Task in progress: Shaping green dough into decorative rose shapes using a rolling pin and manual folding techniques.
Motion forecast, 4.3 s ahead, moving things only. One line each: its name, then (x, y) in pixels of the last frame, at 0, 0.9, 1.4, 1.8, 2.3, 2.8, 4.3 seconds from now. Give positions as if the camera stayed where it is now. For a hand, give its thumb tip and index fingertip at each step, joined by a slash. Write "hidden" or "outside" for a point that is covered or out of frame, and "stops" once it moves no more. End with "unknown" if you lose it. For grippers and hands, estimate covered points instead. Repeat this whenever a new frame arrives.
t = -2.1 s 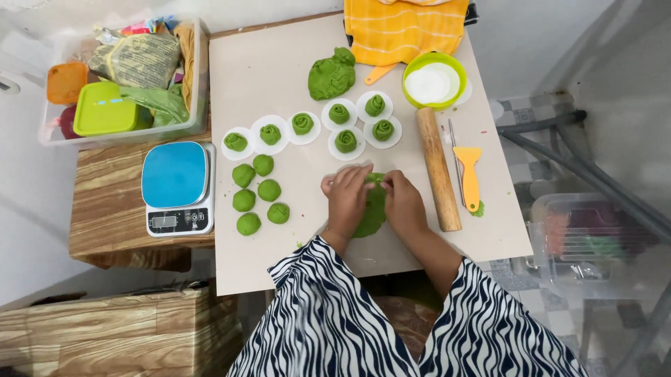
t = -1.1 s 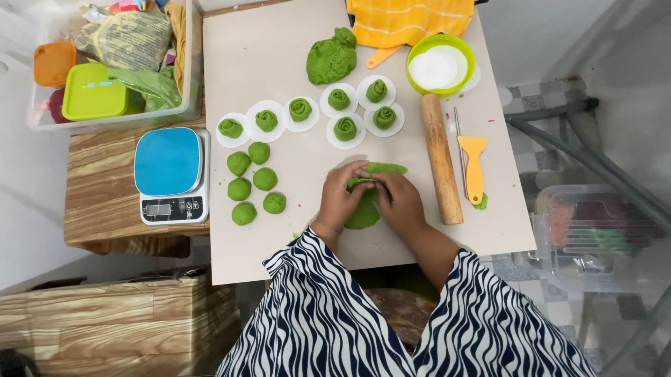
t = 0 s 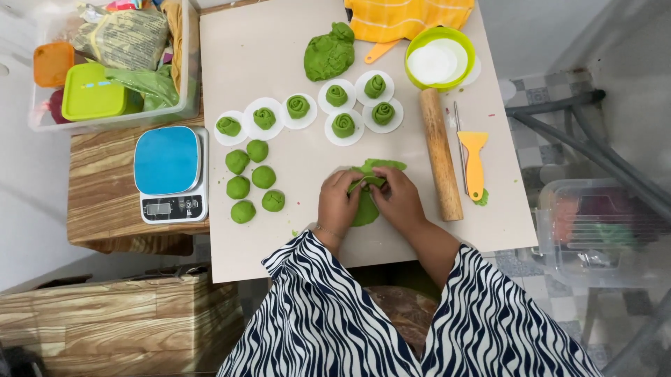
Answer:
left hand: (360, 183)/(363, 176) (360, 191)/(358, 188) (360, 185)/(352, 177) (364, 185)/(359, 180) (366, 188)/(375, 186) (364, 193)/(371, 184) (357, 197)/(371, 191)
right hand: (373, 185)/(375, 170) (369, 183)/(367, 171) (383, 192)/(374, 179) (374, 204)/(373, 193) (381, 193)/(381, 191) (381, 185)/(378, 183) (381, 187)/(376, 179)

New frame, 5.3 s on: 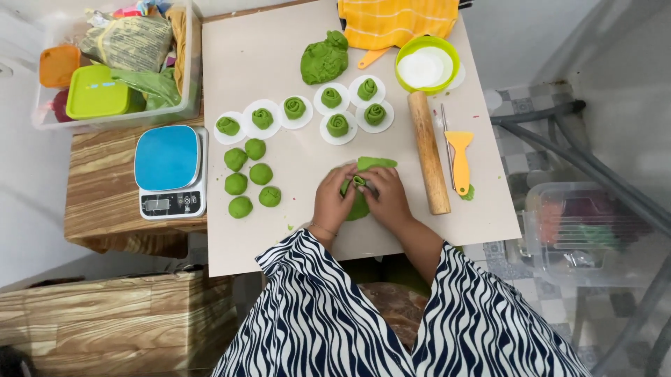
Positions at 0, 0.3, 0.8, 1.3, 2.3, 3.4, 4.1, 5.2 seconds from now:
left hand: (352, 185)/(355, 164) (352, 184)/(356, 169) (353, 185)/(354, 176) stops
right hand: (361, 187)/(359, 175) (361, 186)/(364, 176) (361, 187)/(364, 177) (358, 188)/(365, 182) (394, 174)/(387, 164) (382, 166)/(383, 163) (377, 171)/(373, 172) (368, 179)/(366, 181)

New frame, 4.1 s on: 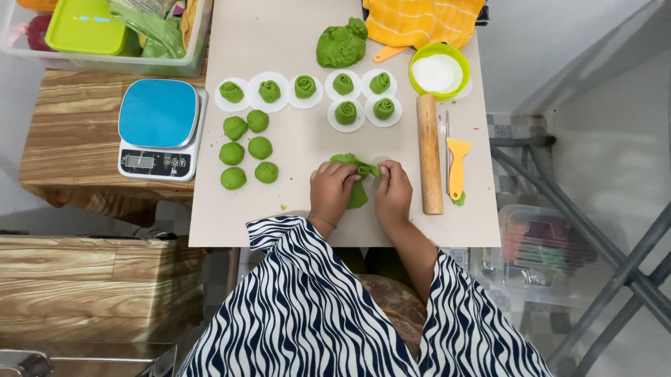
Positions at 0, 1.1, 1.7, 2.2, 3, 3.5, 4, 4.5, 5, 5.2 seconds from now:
right hand: (386, 166)/(381, 166) (374, 173)/(370, 175) (369, 165)/(371, 163) (365, 162)/(364, 165) (373, 159)/(369, 159) (371, 160)/(365, 156) (366, 164)/(356, 151) (366, 166)/(359, 152) (366, 188)/(369, 177) (362, 187)/(370, 173)

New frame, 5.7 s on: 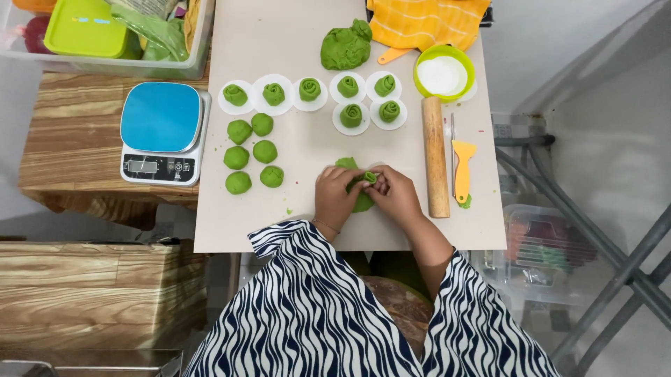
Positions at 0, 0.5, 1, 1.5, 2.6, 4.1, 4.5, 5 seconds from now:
left hand: (365, 182)/(364, 172) (364, 178)/(365, 172) (364, 178)/(362, 174) (359, 188)/(363, 171) (364, 181)/(366, 171) (369, 188)/(369, 172) (373, 189)/(368, 173) (355, 178)/(353, 159)
right hand: (369, 191)/(371, 173) (372, 185)/(378, 184) (374, 181)/(378, 179) (374, 180)/(377, 175) (378, 180)/(376, 170) (375, 182)/(377, 179) (375, 186)/(376, 178) (389, 177)/(382, 168)

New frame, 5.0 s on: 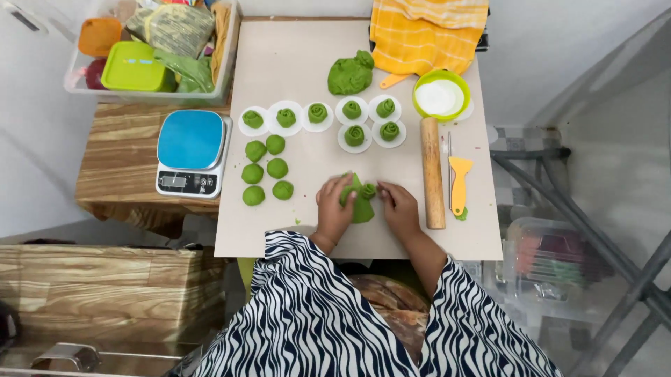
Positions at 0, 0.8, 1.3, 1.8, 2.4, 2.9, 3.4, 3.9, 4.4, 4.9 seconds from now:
flattened green dough for a rose: (361, 199) (356, 196) (347, 196) (343, 203) (345, 205) (351, 202) (352, 197) (355, 196) stops
left hand: (354, 192)/(352, 175) (335, 196)/(340, 183) (328, 201)/(325, 182) (321, 197)/(308, 179) (325, 199)/(311, 179) (345, 198)/(340, 198) (337, 190)/(339, 188) (346, 184)/(340, 175) (350, 176)/(349, 173) (351, 181)/(353, 179)
right hand: (385, 191)/(378, 182) (364, 197)/(361, 180) (357, 183)/(348, 180) (336, 198)/(327, 195) (330, 193)/(328, 193) (343, 183)/(336, 188) (356, 180)/(344, 183) (353, 178)/(344, 175) (360, 176)/(356, 177) (363, 171)/(355, 171)

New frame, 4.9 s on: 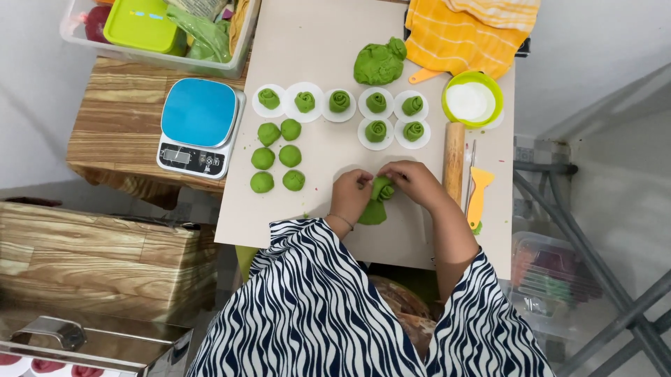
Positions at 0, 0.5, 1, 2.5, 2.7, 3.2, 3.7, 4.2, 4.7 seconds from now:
left hand: (370, 181)/(371, 178) (370, 192)/(371, 182) (379, 218)/(362, 193) (373, 200)/(372, 187) (376, 198)/(375, 185) (377, 198)/(377, 187) (375, 198)/(377, 187) (371, 197)/(375, 187) (369, 197)/(373, 190)
right hand: (386, 172)/(377, 171) (394, 200)/(390, 187) (387, 200)/(392, 189) (395, 196)/(390, 192) (395, 196)/(391, 194) (389, 197)/(392, 187) (392, 196)/(393, 193) (379, 202)/(391, 190) (381, 206)/(389, 191)

